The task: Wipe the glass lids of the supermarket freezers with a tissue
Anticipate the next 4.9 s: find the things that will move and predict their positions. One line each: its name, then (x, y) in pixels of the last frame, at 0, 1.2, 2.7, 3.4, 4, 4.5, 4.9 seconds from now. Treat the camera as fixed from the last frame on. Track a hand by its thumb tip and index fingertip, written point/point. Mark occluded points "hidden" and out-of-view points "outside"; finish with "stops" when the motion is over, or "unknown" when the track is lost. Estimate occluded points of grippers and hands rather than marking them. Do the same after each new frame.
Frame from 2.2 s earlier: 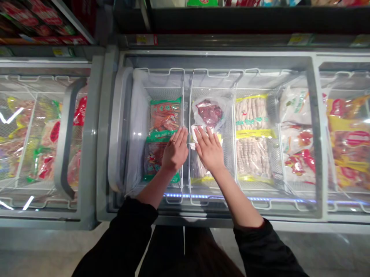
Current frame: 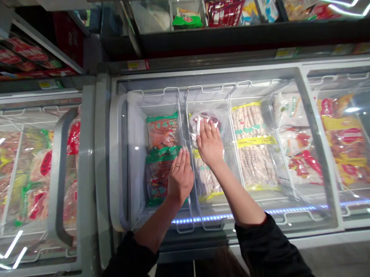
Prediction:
white tissue: (204, 129) (194, 111) (185, 95) (193, 80) (209, 85) (215, 85) (215, 78)
left hand: (187, 168)/(189, 151) (183, 122)/(185, 108) stops
right hand: (197, 134)/(198, 118) (192, 119)/(189, 107) (184, 101)/(180, 91) (189, 87)/(188, 76) (202, 92)/(202, 80) (208, 92)/(209, 81) (213, 86)/(213, 75)

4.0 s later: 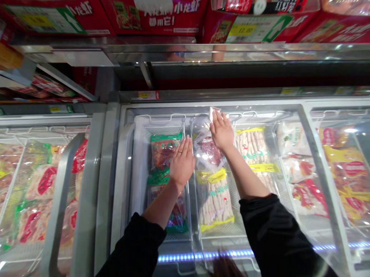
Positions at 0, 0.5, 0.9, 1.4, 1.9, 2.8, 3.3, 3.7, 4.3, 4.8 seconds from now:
white tissue: (216, 118) (222, 118) (222, 112) (223, 116) (215, 119) (211, 149) (215, 157) (208, 175) (224, 176) (227, 179)
left hand: (190, 156)/(192, 140) (190, 156)/(192, 139) (190, 156)/(192, 138) (190, 155)/(192, 139) (189, 154)/(194, 138) (189, 155)/(192, 139) (189, 155)/(193, 138) (189, 155)/(193, 138) (195, 183)/(194, 165) (196, 185)/(195, 167)
right hand: (209, 125)/(209, 112) (215, 124)/(216, 113) (219, 119)/(220, 107) (218, 122)/(218, 111) (214, 128)/(211, 116) (211, 160)/(207, 145) (213, 169)/(211, 153) (208, 184)/(201, 168) (221, 189)/(216, 172) (225, 194)/(219, 176)

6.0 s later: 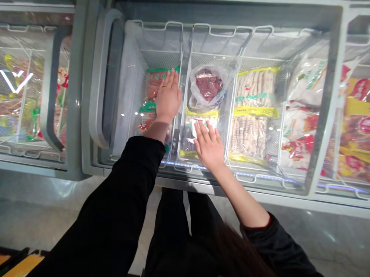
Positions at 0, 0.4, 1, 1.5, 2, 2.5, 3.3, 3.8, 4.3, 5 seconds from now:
white tissue: (203, 129) (210, 120) (195, 143) (189, 152) (185, 161) (185, 158) (188, 181) (196, 176) (212, 171) (206, 170)
left hand: (183, 94)/(183, 76) (177, 90)/(180, 72) (174, 120)/(176, 103) (174, 130)/(177, 111) (173, 131)/(178, 110) (176, 133)/(180, 111) (153, 167)/(159, 153) (155, 169)/(159, 155) (177, 170)/(179, 154) (187, 161)/(188, 144)
right hand: (196, 137)/(195, 120) (200, 130)/(201, 110) (189, 149)/(189, 134) (186, 161)/(184, 145) (182, 166)/(184, 149) (183, 167)/(180, 150) (181, 186)/(182, 172) (189, 183)/(193, 168) (202, 177)/(211, 163) (200, 177)/(203, 161)

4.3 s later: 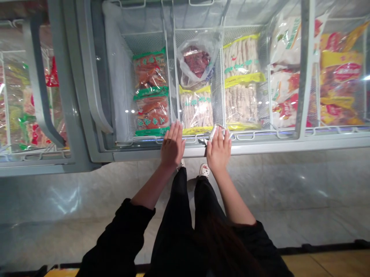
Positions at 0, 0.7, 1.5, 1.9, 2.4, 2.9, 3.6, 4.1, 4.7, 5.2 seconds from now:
white tissue: (215, 135) (209, 134) (221, 106) (223, 109) (226, 107) (220, 102) (212, 79) (213, 72) (205, 65) (201, 57)
left hand: (183, 139)/(182, 124) (190, 130)/(189, 114) (191, 130)/(189, 115) (192, 130)/(189, 116) (190, 131)/(188, 116) (191, 131)/(188, 116) (191, 94)/(192, 76) (187, 80)/(187, 61) stops
right hand: (207, 142)/(213, 128) (205, 142)/(205, 127) (214, 118)/(213, 104) (219, 116)/(214, 103) (221, 115)/(215, 102) (215, 112)/(209, 99) (209, 92)/(207, 77) (207, 85)/(208, 71) (201, 76)/(198, 61) (199, 69)/(196, 55)

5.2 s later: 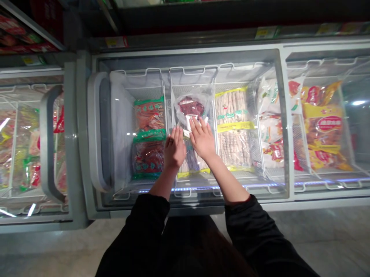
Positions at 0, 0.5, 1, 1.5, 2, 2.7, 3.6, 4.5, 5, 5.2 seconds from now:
white tissue: (194, 125) (197, 113) (197, 107) (202, 103) (199, 97) (187, 93) (191, 71) (194, 98) (189, 99) (206, 89)
left hand: (181, 143)/(182, 129) (181, 143)/(182, 127) (181, 144)/(182, 128) (178, 124)/(179, 109) (179, 106)/(179, 95) stops
right hand: (192, 135)/(189, 122) (193, 122)/(191, 109) (193, 118)/(193, 105) (197, 113)/(198, 99) (195, 107)/(194, 94) (187, 102)/(183, 91) (189, 79)/(186, 68) (196, 104)/(189, 93) (193, 106)/(186, 96) (205, 97)/(200, 86)

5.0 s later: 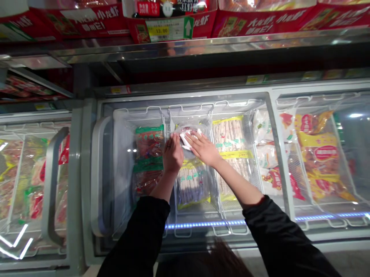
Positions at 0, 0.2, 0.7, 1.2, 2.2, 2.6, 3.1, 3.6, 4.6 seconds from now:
white tissue: (188, 138) (204, 129) (207, 140) (212, 156) (219, 183) (209, 187) (205, 199) (207, 207) (212, 209)
left hand: (178, 147)/(179, 134) (178, 147)/(179, 134) (178, 148)/(179, 135) (178, 147)/(181, 134) (195, 182)/(199, 167) (196, 182)/(199, 167) (195, 182)/(198, 166) (194, 181)/(198, 165) (195, 207)/(200, 192)
right hand: (192, 146)/(185, 136) (203, 137)/(198, 126) (206, 146)/(199, 135) (212, 163)/(204, 151) (218, 190)/(212, 176) (210, 197)/(205, 182) (206, 209)/(201, 194) (207, 216)/(204, 202) (210, 221)/(206, 205)

